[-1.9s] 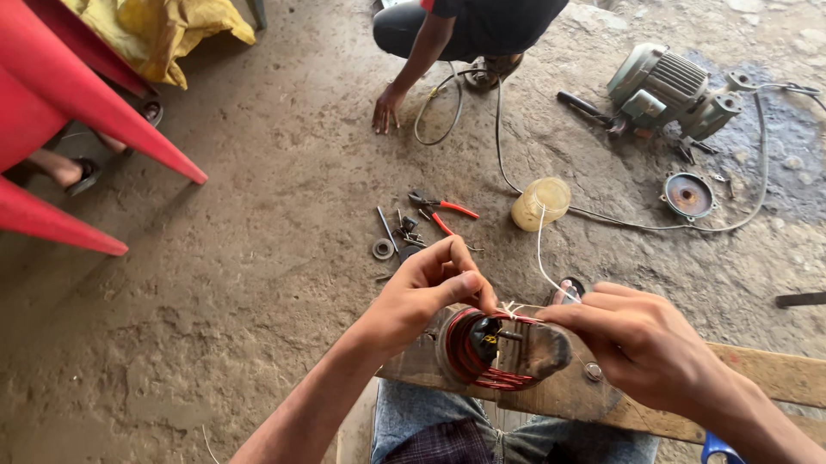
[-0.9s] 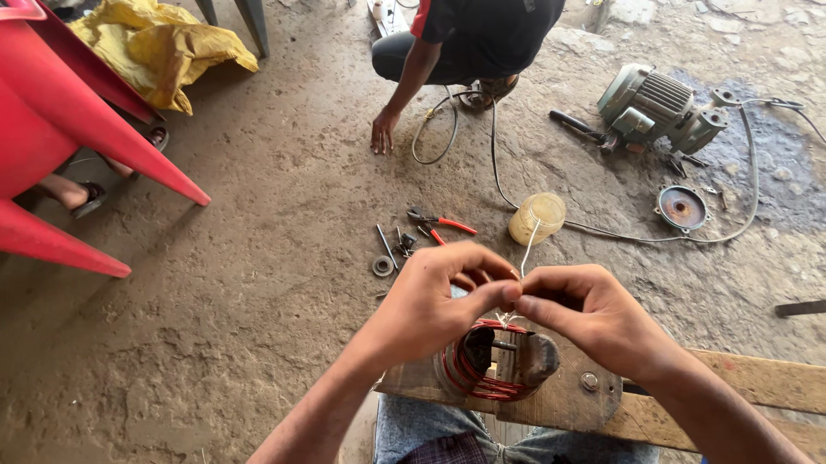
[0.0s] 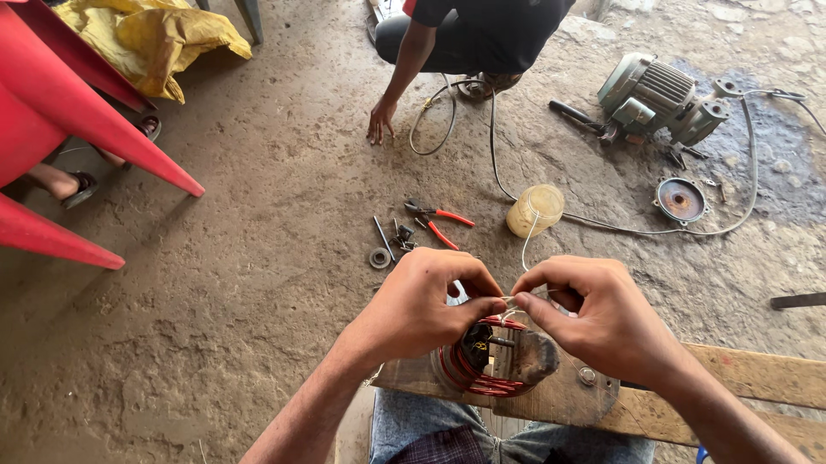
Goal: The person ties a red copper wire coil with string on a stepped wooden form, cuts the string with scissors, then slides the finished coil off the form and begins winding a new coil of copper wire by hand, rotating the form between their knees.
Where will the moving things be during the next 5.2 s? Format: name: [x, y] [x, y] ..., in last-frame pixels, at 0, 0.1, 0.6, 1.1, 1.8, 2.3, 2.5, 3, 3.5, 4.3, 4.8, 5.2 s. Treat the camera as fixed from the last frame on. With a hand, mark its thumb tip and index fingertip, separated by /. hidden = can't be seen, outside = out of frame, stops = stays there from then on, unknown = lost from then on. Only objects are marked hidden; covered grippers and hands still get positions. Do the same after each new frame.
blue-handled scissors: [702, 454] [702, 454] [702, 454] [702, 454] [702, 454] [702, 454] [702, 454] [702, 454] [709, 434] [714, 418] [711, 355] [637, 353]
white string: [511, 299] [513, 300] [510, 294] [519, 311] [525, 313] [513, 272] [513, 279] [516, 299] [536, 269] [537, 248] [512, 261] [501, 271]
left hand: [499, 307]/[497, 297] [500, 309]/[498, 298] [502, 295]/[501, 285] [457, 274]/[456, 287] [473, 282]/[467, 292] [503, 270]/[498, 268] [499, 287]/[500, 286] [505, 314]/[506, 316] [503, 305]/[502, 302] [499, 260]/[499, 256] [516, 259]/[514, 257] [502, 255]/[500, 249]
right hand: [521, 302]/[521, 293] [520, 303]/[522, 301] [520, 297]/[516, 301] [555, 330]/[534, 319] [558, 331]/[547, 322] [492, 307]/[489, 310] [507, 305]/[515, 306] [512, 280]/[518, 279] [660, 267]/[653, 255] outside/[740, 417] [714, 404]/[720, 345] [667, 385]/[638, 333]

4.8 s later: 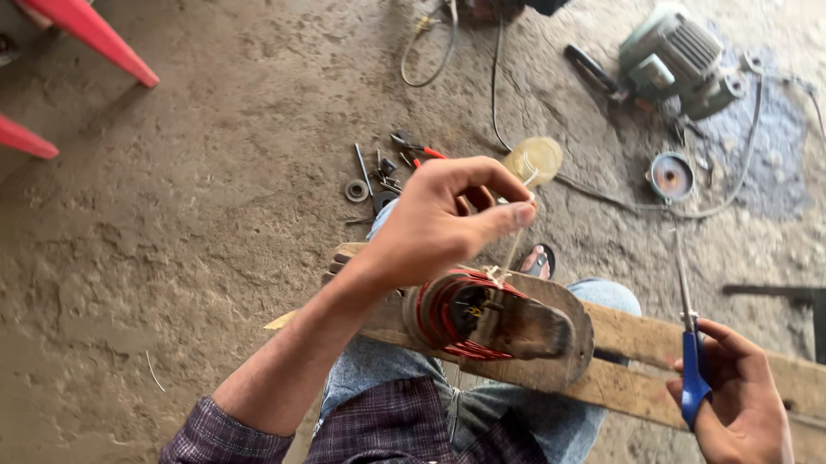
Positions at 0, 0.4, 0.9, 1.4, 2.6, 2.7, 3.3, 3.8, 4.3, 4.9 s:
stepped wooden winding form with red coils: [490, 325] [490, 325] [490, 325] [490, 325] [490, 325] [490, 325] [512, 326] stops
blue-handled scissors: [690, 342] [624, 331] [605, 293] [600, 290] [679, 342] [679, 374] [502, 421] [515, 385] [519, 375] [518, 374]
white string: [523, 219] [507, 229] [513, 230] [511, 236] [481, 204] [487, 229] stops
thin copper wire strand: hidden hidden hidden hidden hidden hidden hidden hidden [510, 358] [474, 319]
left hand: [529, 217]/[525, 215] [512, 211]/[510, 203] [513, 203]/[521, 202] [509, 198]/[522, 203] [465, 135]/[429, 70] [470, 171]/[455, 147] [534, 304]/[529, 295] stops
right hand: [679, 387]/[700, 332] [645, 367]/[622, 310] [635, 328]/[598, 272] [628, 321]/[581, 269] [705, 403]/[668, 325] [701, 440]/[657, 350] outside/[492, 413] [521, 436]/[503, 371] [518, 422]/[507, 364] [514, 408]/[512, 362]

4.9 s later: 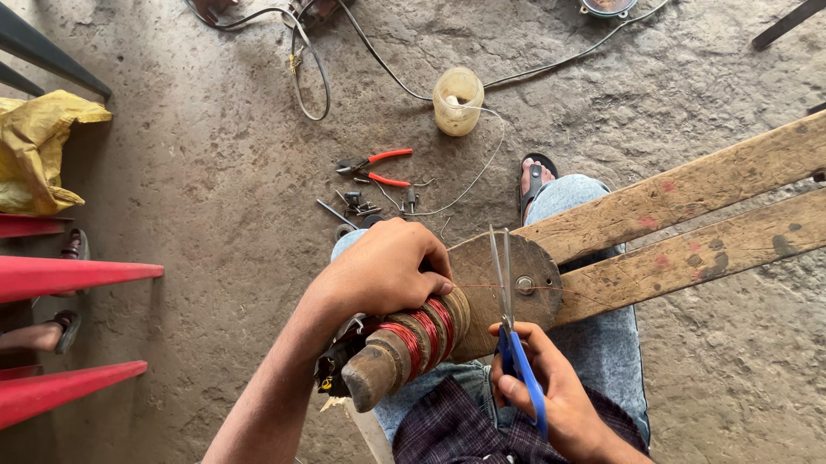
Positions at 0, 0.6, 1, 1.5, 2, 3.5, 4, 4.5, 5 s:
stepped wooden winding form with red coils: [465, 307] [465, 306] [468, 303] [470, 300] [465, 305] [338, 262] [339, 219] [358, 166] [393, 160]
blue-handled scissors: [508, 335] [615, 309] outside hidden hidden hidden hidden hidden hidden
thin copper wire strand: [484, 286] hidden hidden hidden hidden [629, 222] [629, 222] hidden hidden
left hand: [440, 291]/[444, 281] [444, 282]/[446, 276] [385, 256]/[394, 241] [359, 282]/[377, 278] [319, 305]/[381, 287] [324, 335]/[298, 281] [507, 177]/[481, 154] [466, 134]/[438, 141] [467, 110]/[474, 95]
right hand: [500, 382]/[492, 331] [598, 359]/[593, 304] outside [614, 398]/[618, 398] [650, 332]/[640, 336] [466, 187]/[455, 176] [440, 216]/[425, 210] [414, 210]/[410, 215] [553, 229]/[537, 246]

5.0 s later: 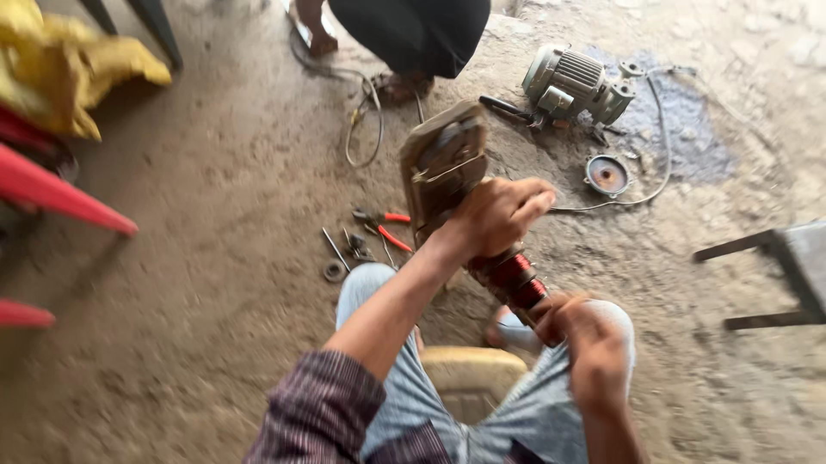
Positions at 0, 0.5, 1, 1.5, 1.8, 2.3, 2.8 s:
stepped wooden winding form with red coils: [462, 213] [466, 220] [479, 214] [486, 203] [490, 204] [486, 200] [487, 214]
left hand: [547, 198]/[547, 193] [540, 213]/[541, 205] [486, 280]/[452, 250] [483, 266]/[455, 239] [486, 266]/[459, 239] [487, 262]/[462, 232] [551, 192]/[539, 190]
right hand: [575, 303]/[554, 314] [509, 271]/[511, 246] [494, 270]/[516, 241] [496, 258]/[517, 236] [505, 259]/[520, 238] [512, 246]/[522, 227] [503, 251]/[514, 232]

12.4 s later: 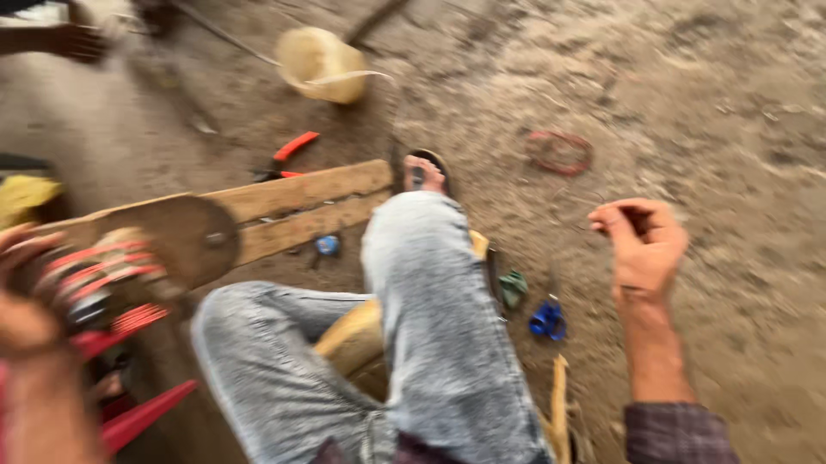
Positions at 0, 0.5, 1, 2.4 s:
stepped wooden winding form with red coils: hidden [68, 293] [65, 297] [90, 303]
thin copper wire strand: [561, 155] [385, 276] [334, 287] [322, 326]
right hand: [605, 191]/[616, 190] [187, 280]/[180, 268] [203, 272]/[203, 264] [168, 330]/[151, 257]

